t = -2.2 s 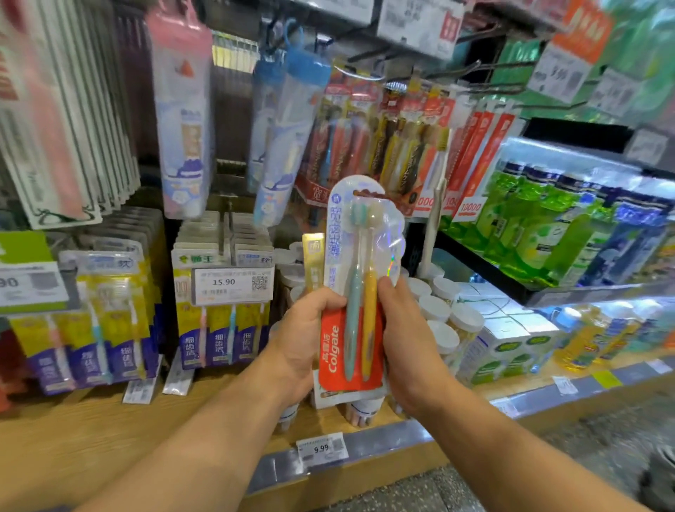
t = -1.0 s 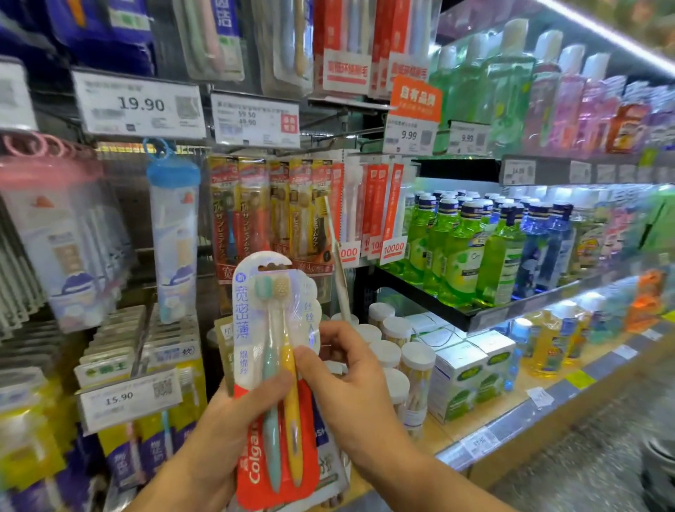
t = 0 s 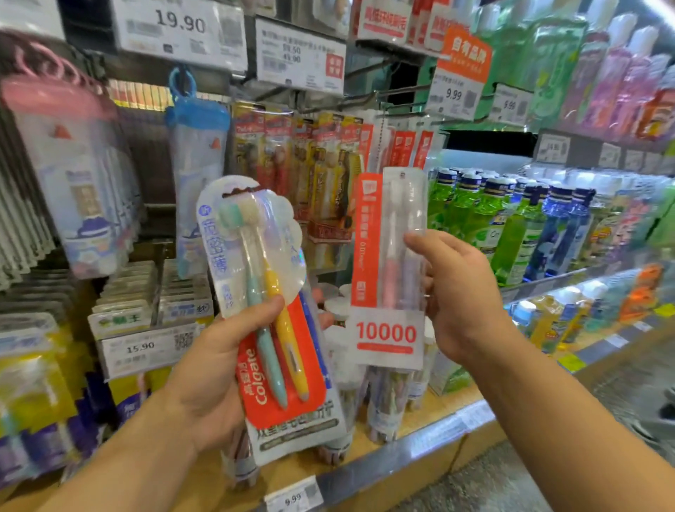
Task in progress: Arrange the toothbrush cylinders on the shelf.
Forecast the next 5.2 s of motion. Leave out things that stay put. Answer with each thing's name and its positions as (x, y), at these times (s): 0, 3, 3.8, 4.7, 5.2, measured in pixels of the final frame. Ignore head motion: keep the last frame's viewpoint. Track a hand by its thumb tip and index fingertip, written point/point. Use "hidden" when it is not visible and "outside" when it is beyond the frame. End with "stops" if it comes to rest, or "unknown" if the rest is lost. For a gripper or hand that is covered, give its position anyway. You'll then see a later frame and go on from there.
Colgate twin toothbrush pack: (264, 304) hidden (452, 237) (421, 227) (420, 239)
red and clear 10000 toothbrush pack: (387, 269) hidden (464, 241) (446, 253) (473, 207)
gold three-toothbrush pack: (316, 348) hidden (478, 314) (447, 310) (447, 321)

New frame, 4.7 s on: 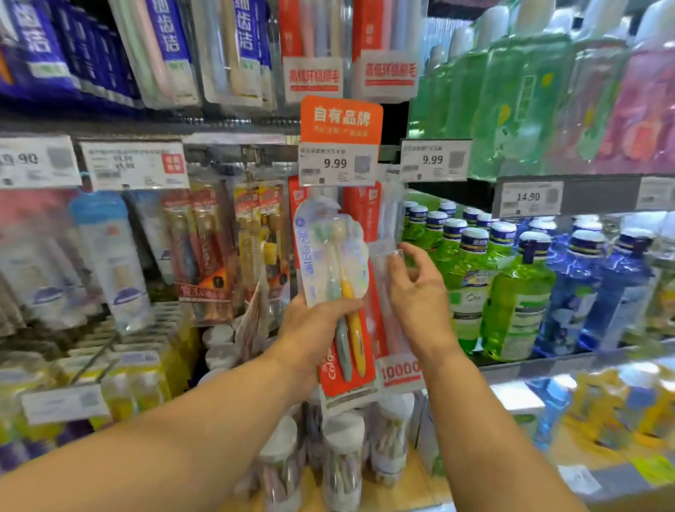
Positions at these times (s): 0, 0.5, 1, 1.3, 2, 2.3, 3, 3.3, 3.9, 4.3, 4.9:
Colgate twin toothbrush pack: (337, 298) (337, 311) (341, 301) (342, 298) (337, 308) (335, 310) (341, 311) (344, 311) (346, 308) (357, 314) (361, 308)
red and clear 10000 toothbrush pack: (390, 322) (405, 276) (404, 260) (412, 249) (416, 246) (417, 249) (423, 247) (421, 253) (426, 253) (419, 257) (410, 259)
gold three-toothbrush pack: (349, 401) (348, 416) (350, 400) (355, 395) (348, 407) (345, 408) (350, 406) (353, 407) (354, 404) (365, 406) (371, 396)
left hand: (361, 304)/(356, 288) (362, 315)/(355, 297) (362, 308)/(359, 294) (363, 306)/(362, 290) (357, 314)/(347, 304) (354, 316)/(346, 303) (357, 317)/(355, 304) (362, 316)/(360, 303) (364, 317)/(359, 303) (379, 322)/(376, 308) (379, 316)/(381, 299)
right hand: (395, 252)/(395, 242) (381, 227)/(421, 198) (384, 214)/(413, 183) (393, 211)/(422, 188) (430, 209)/(423, 188) (430, 205)/(419, 180) (438, 193)/(424, 176) (432, 201)/(417, 184) (436, 189)/(422, 177) (424, 191)/(416, 164) (414, 200)/(412, 171)

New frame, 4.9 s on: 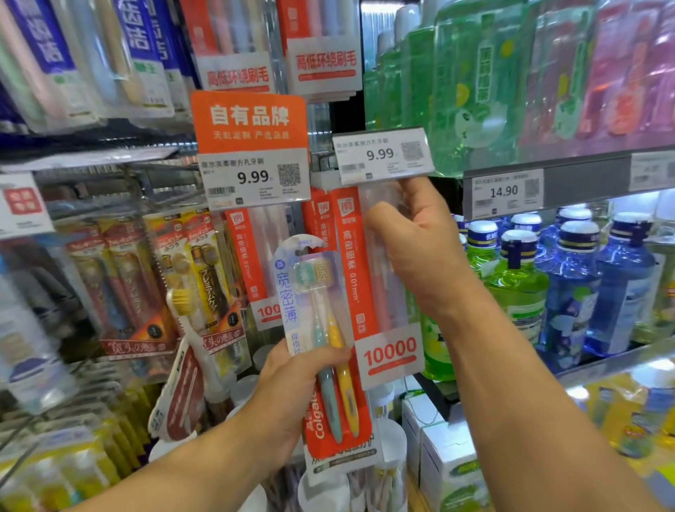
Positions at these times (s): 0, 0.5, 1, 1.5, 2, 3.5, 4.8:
Colgate twin toothbrush pack: (325, 346) (302, 332) (298, 335) (316, 360) (307, 383) (245, 381) outside
red and clear 10000 toothbrush pack: (374, 281) (358, 265) (349, 257) (334, 244) stops
gold three-toothbrush pack: (344, 461) (319, 442) (313, 449) (359, 387) (379, 395) (326, 379) hidden
left hand: (346, 353)/(348, 331) (324, 339)/(324, 321) (305, 328)/(312, 329) (321, 350)/(325, 337) (314, 364)/(328, 364) (283, 384)/(271, 362) outside
right hand: (367, 210)/(358, 175) (339, 201)/(358, 180) (344, 210)/(362, 196) (340, 287)/(322, 310) (394, 286)/(351, 308) (287, 270)/(293, 269) unknown

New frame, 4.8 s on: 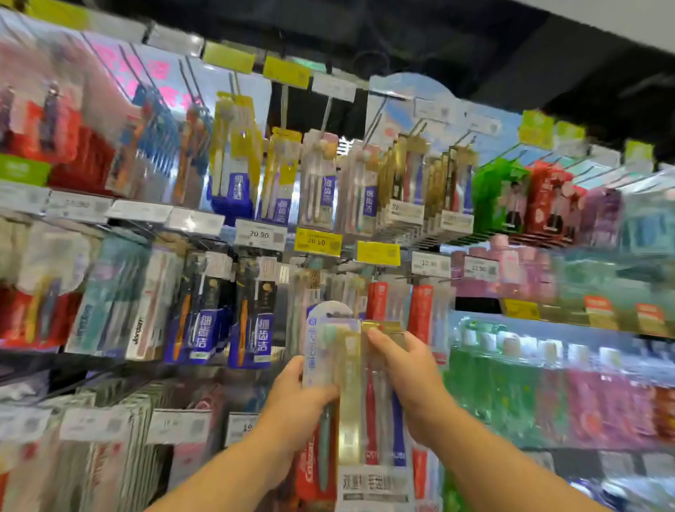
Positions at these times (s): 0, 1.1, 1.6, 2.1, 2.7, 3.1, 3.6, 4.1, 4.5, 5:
Colgate twin toothbrush pack: (319, 401) (373, 297) (382, 247) (382, 194) (386, 180) (394, 171) (392, 174) stops
gold three-toothbrush pack: (374, 417) (436, 320) (425, 273) (411, 212) (419, 190) (422, 180) (418, 182) stops
left hand: (344, 392)/(340, 367) (383, 280)/(380, 267) (391, 219)/(383, 172) (397, 164)/(403, 166) (391, 169)/(406, 161) (423, 158)/(413, 164) (418, 159)/(410, 167) stops
right hand: (364, 329)/(358, 333) (452, 244)/(441, 248) (443, 204)/(440, 205) (423, 157)/(425, 157) (424, 127)/(417, 136) (433, 125)/(427, 128) (430, 133)/(422, 129) (428, 131)/(418, 135) stops

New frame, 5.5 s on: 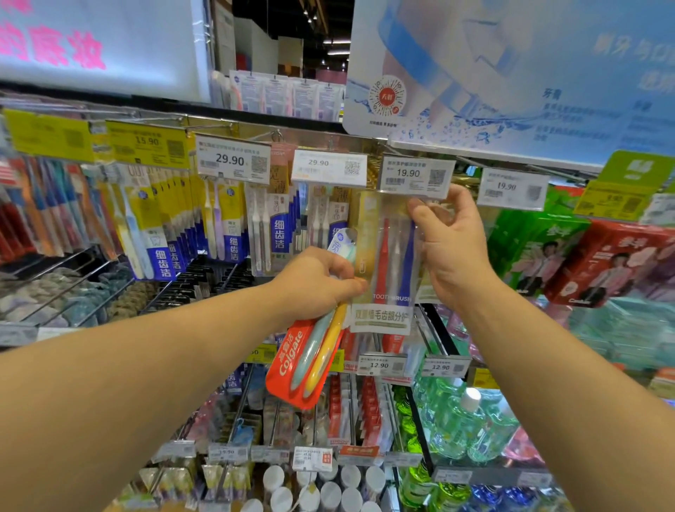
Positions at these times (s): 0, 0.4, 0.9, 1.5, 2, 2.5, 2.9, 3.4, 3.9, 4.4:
Colgate twin toothbrush pack: (315, 327) (312, 321) (307, 311) (299, 324) (233, 401) (139, 507) outside outside outside outside
left hand: (371, 281)/(354, 290) (356, 281)/(354, 277) (310, 294)/(317, 293) (292, 303)/(273, 286) (218, 377)/(230, 365) (113, 507)/(141, 488) outside outside outside outside
right hand: (409, 204)/(423, 185) (400, 207)/(412, 183) (400, 208)/(413, 196) (322, 295)/(315, 295) (259, 357)/(248, 357) (176, 452)/(164, 451) outside outside outside outside

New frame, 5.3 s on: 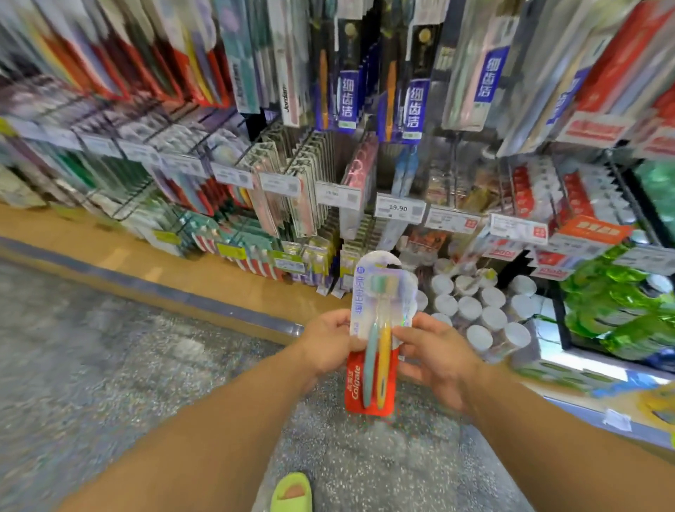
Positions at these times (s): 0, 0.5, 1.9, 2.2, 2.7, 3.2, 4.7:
Colgate twin toothbrush pack: (379, 334) (420, 337) (505, 270) (420, 258) (331, 258) (267, 260) (172, 210)
left hand: (367, 346)/(374, 328) (415, 345)/(417, 330) (495, 287)/(502, 270) (408, 271)/(422, 259) (320, 285)/(330, 265) (258, 271)/(260, 261) (161, 224)/(169, 213)
right hand: (390, 332)/(384, 326) (432, 340)/(429, 334) (522, 267)/(512, 257) (435, 252)/(432, 240) (331, 255)/(329, 232) (271, 244)/(259, 242) (146, 136)/(152, 135)

